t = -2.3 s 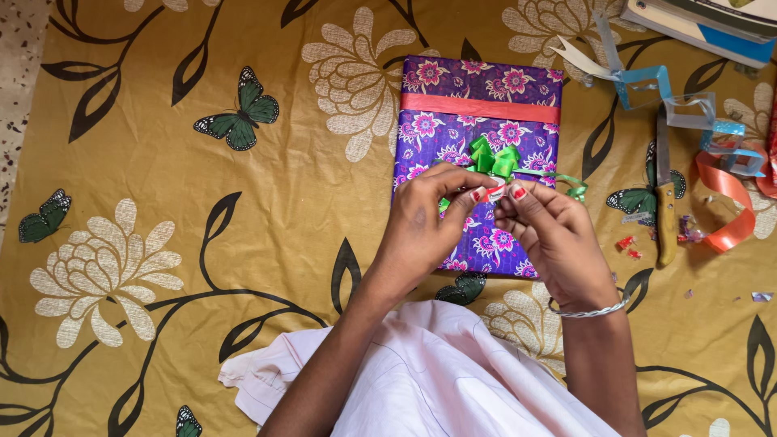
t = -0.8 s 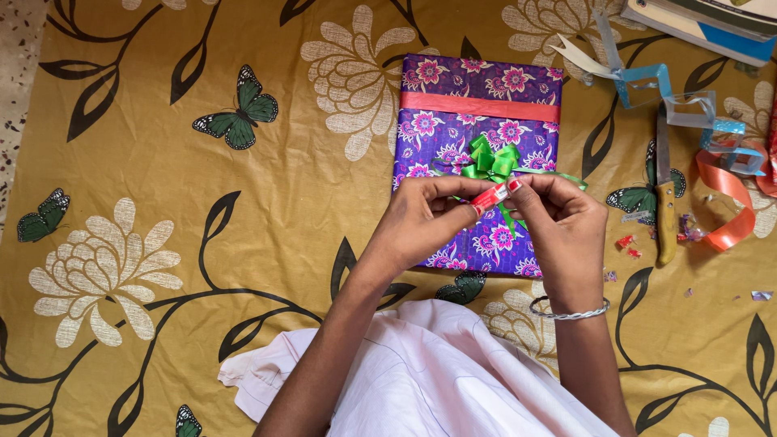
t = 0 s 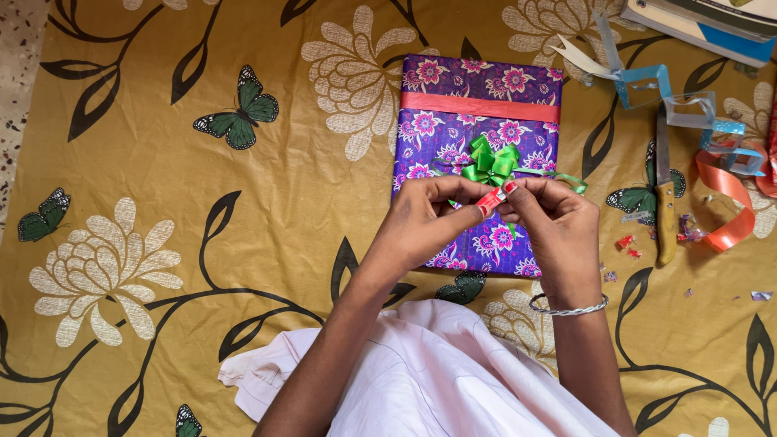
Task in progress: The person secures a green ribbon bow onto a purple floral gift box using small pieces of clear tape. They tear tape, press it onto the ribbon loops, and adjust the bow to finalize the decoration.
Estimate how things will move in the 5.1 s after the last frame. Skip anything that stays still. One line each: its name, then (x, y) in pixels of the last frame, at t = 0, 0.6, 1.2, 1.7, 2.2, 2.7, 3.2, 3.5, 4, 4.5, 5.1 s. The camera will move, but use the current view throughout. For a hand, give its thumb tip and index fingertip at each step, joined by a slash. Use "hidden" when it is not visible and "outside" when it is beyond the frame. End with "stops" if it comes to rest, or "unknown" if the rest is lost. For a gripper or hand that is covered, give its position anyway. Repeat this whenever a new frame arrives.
small red and white tape roll: (493, 199) (495, 193) (497, 193) (496, 189) (497, 191) (499, 188) (495, 193) (491, 184) stops
left hand: (485, 209)/(492, 200) (484, 199)/(480, 200) (485, 199)/(488, 195) (488, 194)/(476, 199) (485, 198)/(478, 198) (484, 191)/(483, 190) (487, 198)/(480, 196) (481, 191)/(478, 189) (488, 193)/(489, 188) stops
right hand: (513, 189)/(509, 186) (509, 189)/(505, 187) (516, 185)/(512, 182) (513, 185)/(509, 180) (517, 185)/(514, 182) (525, 180)/(516, 178) (544, 180)/(517, 178) (549, 176)/(543, 166) (504, 195)/(513, 174) stops

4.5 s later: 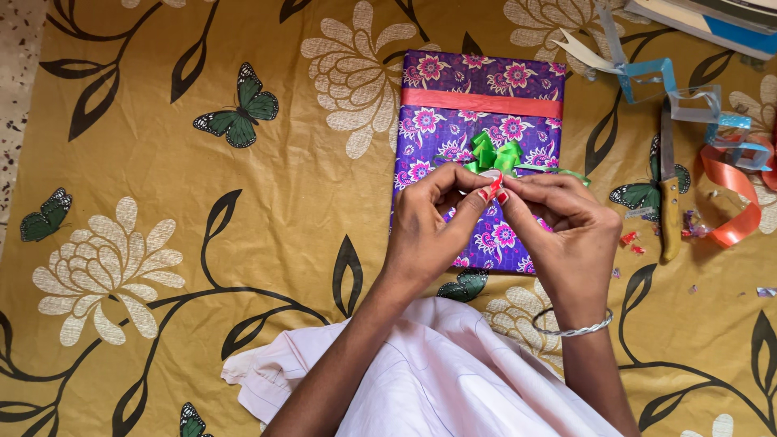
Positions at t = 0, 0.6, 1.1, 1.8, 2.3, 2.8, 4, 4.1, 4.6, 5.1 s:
small red and white tape roll: (490, 185) (489, 184) (490, 178) (486, 175) (487, 170) (491, 170) (488, 170) (488, 170) (481, 166) (490, 173)
right hand: (509, 196)/(511, 175) (507, 198)/(509, 177) (511, 193)/(512, 176) (518, 187)/(528, 186) (518, 189)/(517, 177) (516, 182)/(510, 179) (518, 193)/(517, 186) (517, 195)/(516, 187) stops

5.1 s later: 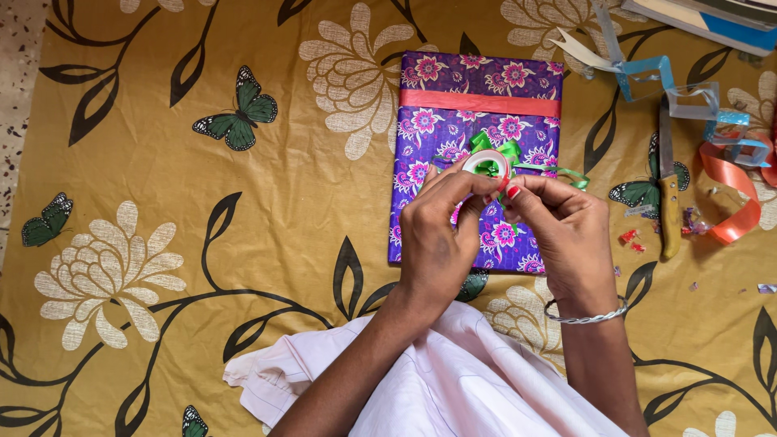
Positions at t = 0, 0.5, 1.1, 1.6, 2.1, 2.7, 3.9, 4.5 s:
small red and white tape roll: (487, 170) (485, 168) (485, 167) (485, 168) (479, 168) (483, 170) (496, 179) (495, 185)
right hand: (515, 193)/(507, 185) (514, 190)/(504, 185) (513, 194)/(510, 186) (512, 193)/(511, 188) (514, 192)/(513, 184) (514, 187)/(519, 185) (524, 179)/(524, 172) (542, 172)/(538, 172)

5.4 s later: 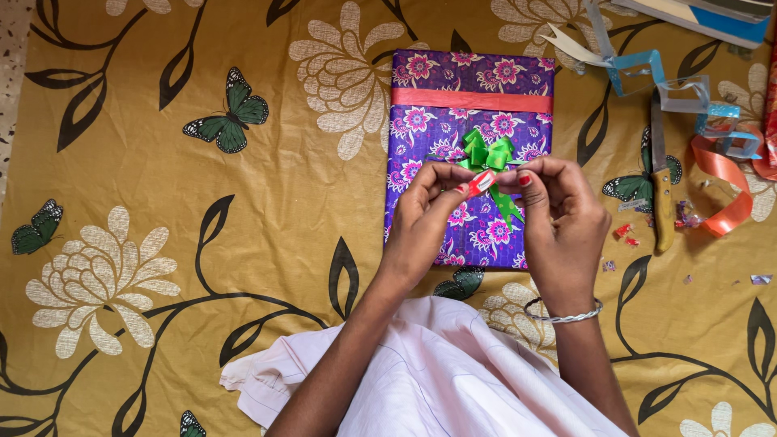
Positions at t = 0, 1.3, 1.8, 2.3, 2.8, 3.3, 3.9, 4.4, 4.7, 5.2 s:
left hand: (463, 184)/(470, 174) (466, 184)/(472, 183) (468, 188)/(479, 188) (468, 187)/(482, 189) (465, 182)/(479, 183) (462, 181)/(477, 181) (468, 187)/(475, 185) (476, 193)/(480, 186) (471, 190)/(477, 185) (460, 188)/(469, 184)
right hand: (525, 171)/(523, 169) (488, 195)/(503, 173) (503, 196)/(511, 178) (515, 198)/(520, 183) (527, 187)/(522, 172) (531, 187)/(520, 167) (486, 205)/(500, 180) (500, 193)/(506, 173) (538, 182)/(536, 176) (566, 208)/(571, 209)

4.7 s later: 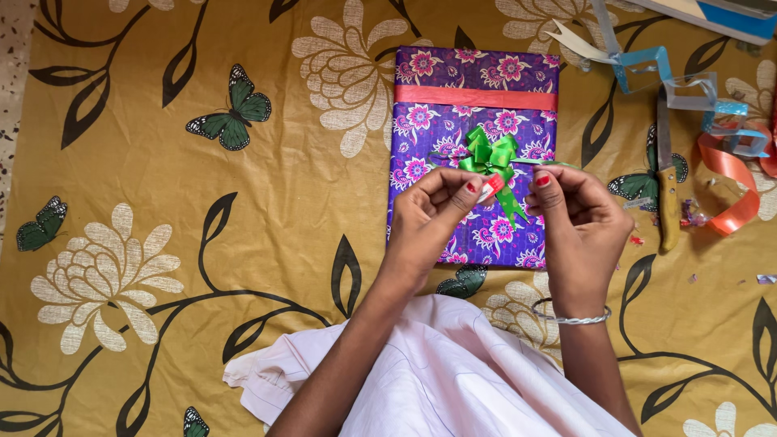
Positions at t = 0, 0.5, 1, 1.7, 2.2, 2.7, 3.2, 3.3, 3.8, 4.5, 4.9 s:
small red and white tape roll: (490, 187) (483, 187) (490, 193) (498, 200) (499, 207) (492, 206) (492, 223) (491, 225) (487, 249) (480, 259) (466, 239)
left hand: (475, 187)/(481, 182) (464, 185)/(472, 180) (474, 188)/(483, 183) (494, 207)/(498, 196) (487, 207)/(495, 198) (475, 198)/(491, 192) (489, 222)/(505, 199) (490, 227)/(507, 202) (492, 235)/(505, 233) (499, 240)/(498, 242) (473, 211)/(484, 210)
right hand: (543, 179)/(541, 173) (569, 205)/(575, 206) (560, 218)/(565, 207) (508, 197)/(511, 188) (542, 189)/(541, 189) (537, 194)/(536, 194) (527, 199)/(528, 199) (525, 198)/(525, 198) (527, 211)/(527, 199) (610, 172)/(601, 179) (634, 211)/(646, 205)

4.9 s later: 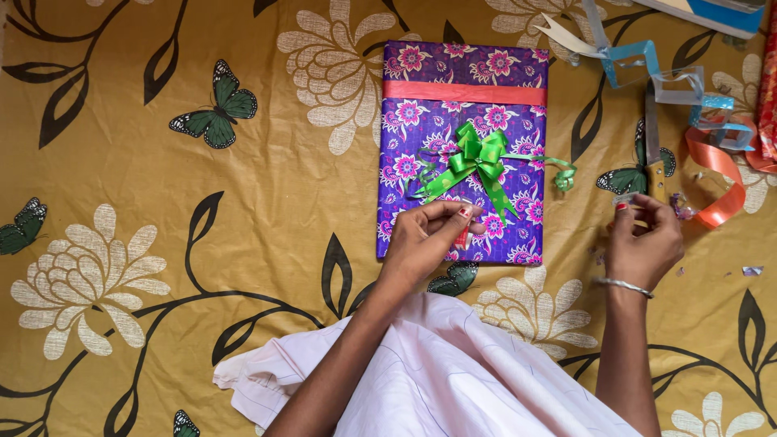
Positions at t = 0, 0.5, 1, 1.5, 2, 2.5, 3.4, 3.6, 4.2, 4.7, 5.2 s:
small red and white tape roll: (460, 237) (463, 227) (465, 228) (463, 227) (468, 227) (467, 228) (473, 229) stops
short strip of clear tape: (626, 198) (633, 199) (633, 197) (613, 203) (596, 200) (473, 222) (473, 220) (473, 219) (480, 218) (484, 219) (504, 213)
left hand: (467, 209)/(478, 208) (460, 206)/(465, 199) (462, 207)/(467, 198) (460, 206)/(465, 197) (463, 206)/(470, 201) (455, 204)/(468, 195) (461, 211)/(475, 203) (464, 210)/(477, 200) (466, 212)/(478, 202) (466, 210)/(476, 208) (461, 216)/(473, 206)
right hand: (625, 206)/(637, 200) (627, 206)/(648, 198) (627, 205)/(648, 203) (603, 209)/(627, 201) (616, 202)/(634, 200) (498, 225)/(509, 206) (494, 222)/(510, 210) (494, 221)/(510, 207) (505, 217)/(521, 203) (516, 214)/(534, 201) (533, 213)/(552, 203)

